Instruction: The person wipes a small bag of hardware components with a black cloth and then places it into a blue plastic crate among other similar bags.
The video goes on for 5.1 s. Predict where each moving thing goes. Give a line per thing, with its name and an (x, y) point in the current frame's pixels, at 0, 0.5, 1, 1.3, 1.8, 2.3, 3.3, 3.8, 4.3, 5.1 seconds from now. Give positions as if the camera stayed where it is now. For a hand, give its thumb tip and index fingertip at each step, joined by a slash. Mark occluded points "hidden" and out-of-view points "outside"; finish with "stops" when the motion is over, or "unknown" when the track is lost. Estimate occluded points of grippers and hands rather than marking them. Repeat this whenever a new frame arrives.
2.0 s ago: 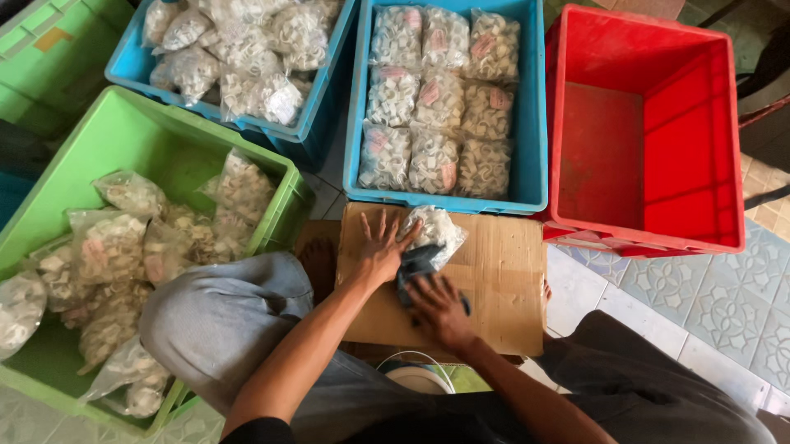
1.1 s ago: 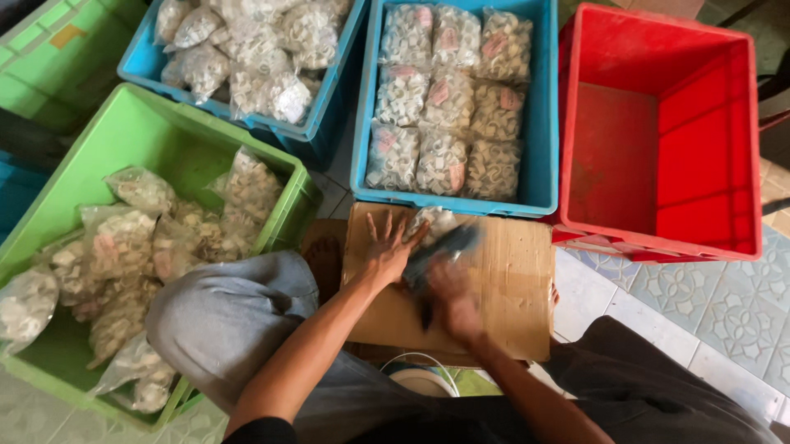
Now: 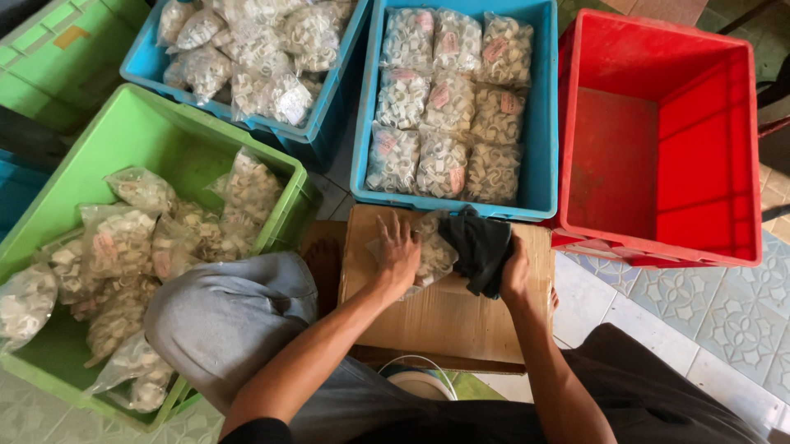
clear bag of white hardware parts: (427, 250) (410, 248) (409, 256) (413, 268) (419, 256) (417, 263) (417, 252) (419, 253) (418, 251) (424, 267)
black cloth: (479, 249) (442, 265) (429, 286) (448, 274) (434, 276) (446, 264) (417, 279) (425, 290) (427, 283) (486, 263)
left hand: (423, 258)/(412, 237) (411, 257)/(405, 229) (402, 253)/(413, 233) (415, 246)/(421, 230) (407, 277)/(419, 229) (413, 293)/(422, 229) (398, 270)/(412, 243) (397, 280)/(422, 229) (398, 277)/(418, 229) (415, 297)/(421, 231)
right hand: (514, 231)/(500, 232) (427, 282)/(444, 273) (422, 292)/(433, 288) (452, 253)/(460, 243) (419, 284)/(436, 254) (456, 266)/(448, 241) (433, 292)/(419, 262) (439, 286)/(432, 255) (441, 275)/(439, 244) (482, 265)/(480, 230)

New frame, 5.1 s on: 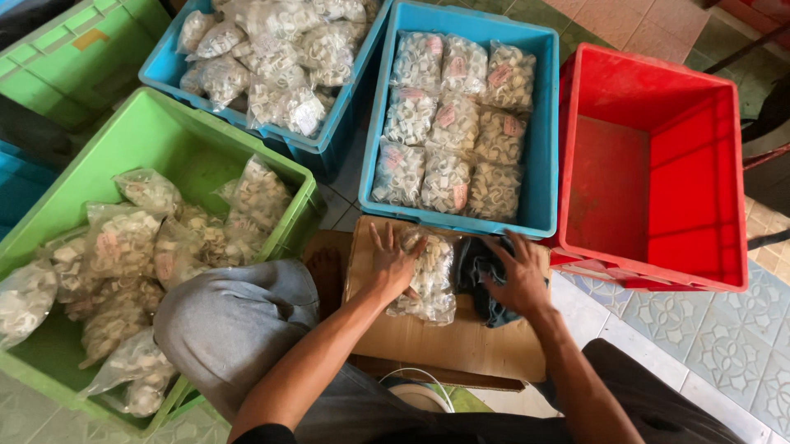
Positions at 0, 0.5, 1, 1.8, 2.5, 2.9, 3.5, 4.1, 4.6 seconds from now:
clear bag of white hardware parts: (427, 276) (428, 274) (428, 272) (431, 250) (432, 155) (425, 104) (413, 112) stops
black cloth: (486, 276) (500, 264) stops
left hand: (417, 305)/(425, 242) (411, 278)/(430, 241) (403, 278)/(427, 239) (410, 293)/(431, 224) (410, 188)/(432, 111) (406, 137)/(425, 65) (409, 90)/(416, 81) (393, 115)/(398, 98) (285, 167)/(282, 129)
right hand: (484, 277)/(483, 243) (423, 317)/(439, 240) (437, 323)/(447, 237) (432, 289)/(447, 223) (433, 175)/(451, 110) (424, 118)/(439, 60) (406, 133)/(415, 78) (394, 155)/(396, 100) (303, 184)/(278, 131)

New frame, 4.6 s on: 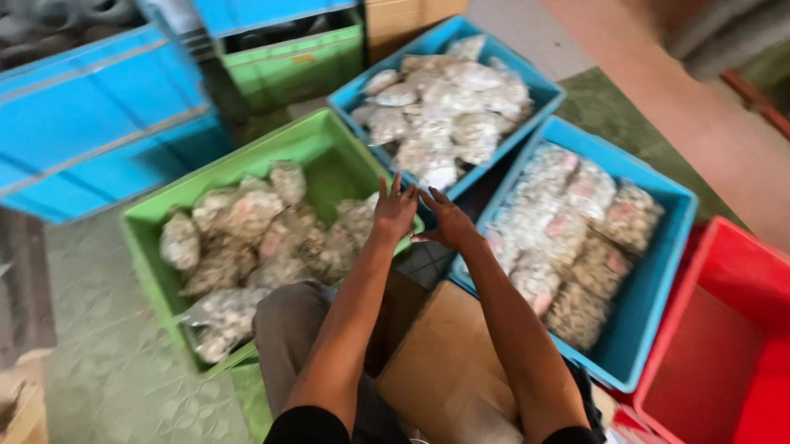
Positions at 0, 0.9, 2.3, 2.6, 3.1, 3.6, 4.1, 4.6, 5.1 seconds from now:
black cloth: (585, 401) (585, 401) (585, 401) (558, 407) (548, 383) (509, 331) (498, 338) (490, 351) (506, 327)
clear bag of white hardware parts: (362, 222) (355, 220) (481, 340) (486, 342) (488, 339) (474, 346) (484, 339) (494, 334) (476, 348)
left hand: (407, 219)/(419, 189) (338, 245)/(335, 209) (457, 360)/(490, 302) (469, 367)/(494, 303) (469, 366)/(500, 302) (465, 369)/(487, 310) (452, 350)/(477, 315) (447, 353)/(491, 310) (459, 355)/(490, 313)
right hand: (416, 240)/(418, 191) (352, 238)/(374, 207) (483, 351)/(492, 350) (536, 367)/(551, 358) (547, 398)/(554, 369) (501, 348)/(503, 329) (481, 364)/(482, 342) (489, 394)/(470, 352) (510, 347)/(517, 326)

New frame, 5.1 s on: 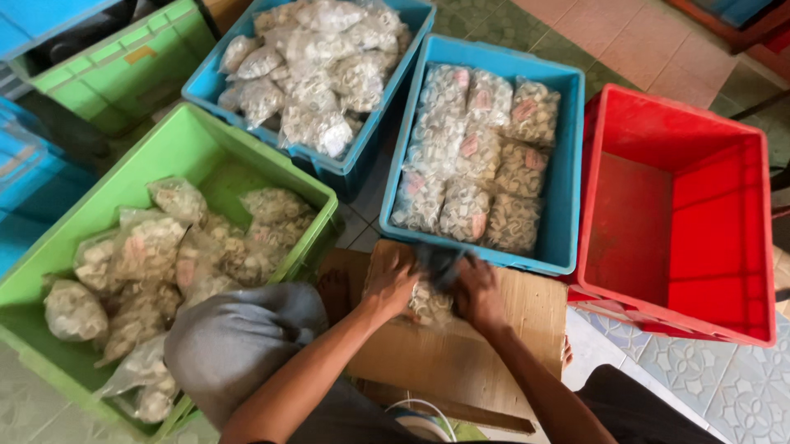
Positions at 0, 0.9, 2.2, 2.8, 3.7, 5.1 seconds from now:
black cloth: (444, 266) (444, 276) (442, 270) (441, 306) (458, 282) (468, 301)
clear bag of white hardware parts: (428, 296) (421, 301) (428, 300) (436, 282) (429, 304) (434, 288)
left hand: (413, 310)/(427, 259) (403, 301)/(422, 258) (413, 333)/(420, 266) (392, 310)/(418, 280) (422, 339)/(429, 262) (397, 312)/(420, 261)
right hand: (456, 283)/(455, 262) (439, 312)/(436, 284) (456, 275)/(460, 256) (430, 345)/(422, 324) (452, 299)/(457, 265) (439, 330)/(425, 309)

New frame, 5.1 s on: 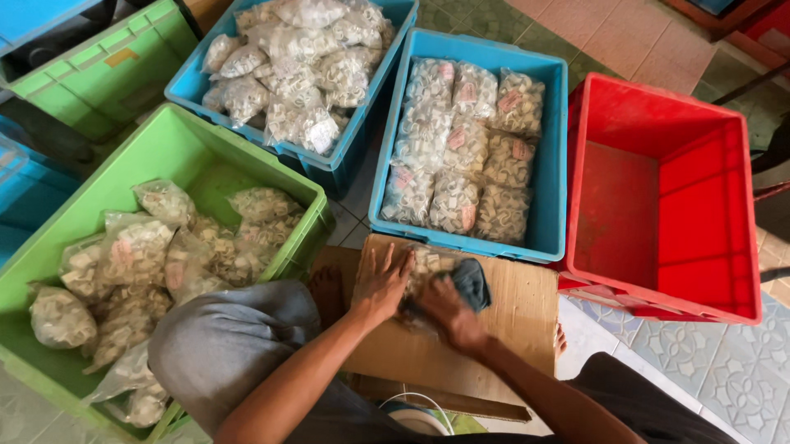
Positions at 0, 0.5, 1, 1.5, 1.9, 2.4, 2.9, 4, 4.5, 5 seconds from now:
black cloth: (459, 289) (450, 291) (450, 272) (456, 280) (450, 287) (446, 294) (460, 260) (458, 265) (450, 282) (441, 300)
left hand: (391, 305)/(412, 253) (387, 303)/(412, 252) (405, 312)/(412, 252) (407, 319)/(412, 254) (403, 304)/(414, 256) (397, 299)/(412, 255) (414, 324)/(416, 253) (414, 328)/(413, 258) (404, 315)/(411, 258) (397, 304)/(412, 255)
right hand: (432, 319)/(418, 299) (421, 316)/(412, 296) (454, 279)/(452, 265) (439, 286)/(438, 266) (446, 313)/(426, 285) (429, 320)/(417, 304) (460, 274)/(457, 252) (451, 285)/(451, 263) (443, 311)/(438, 292) (426, 323)/(421, 297)

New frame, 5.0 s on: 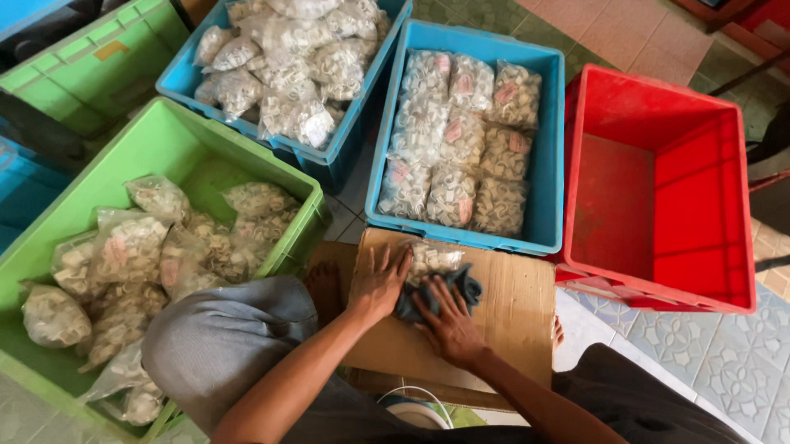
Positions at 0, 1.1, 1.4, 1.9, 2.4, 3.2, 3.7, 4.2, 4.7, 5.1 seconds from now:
black cloth: (438, 294) (460, 264) (452, 266) (449, 276) (441, 294) (457, 276) (447, 280) (434, 295) (427, 303) (470, 289)
clear bag of white hardware parts: (432, 271) (425, 286) (423, 286) (423, 287) (430, 273) (425, 287) (423, 278) (432, 271) (432, 272) (414, 273)
left hand: (395, 299)/(410, 249) (410, 326)/(412, 252) (406, 328)/(411, 253) (401, 312)/(410, 253) (389, 309)/(410, 254) (397, 321)/(412, 254) (397, 318)/(412, 253) (396, 311)/(410, 253) (396, 291)/(413, 253) (393, 276)/(407, 249)
right hand: (424, 317)/(419, 291) (454, 280)/(450, 264) (451, 286)/(447, 277) (457, 299)/(446, 295) (439, 318)/(419, 312) (450, 305)/(441, 288) (449, 312)/(442, 298) (434, 325)/(417, 307) (436, 325)/(416, 307) (477, 293)/(468, 280)

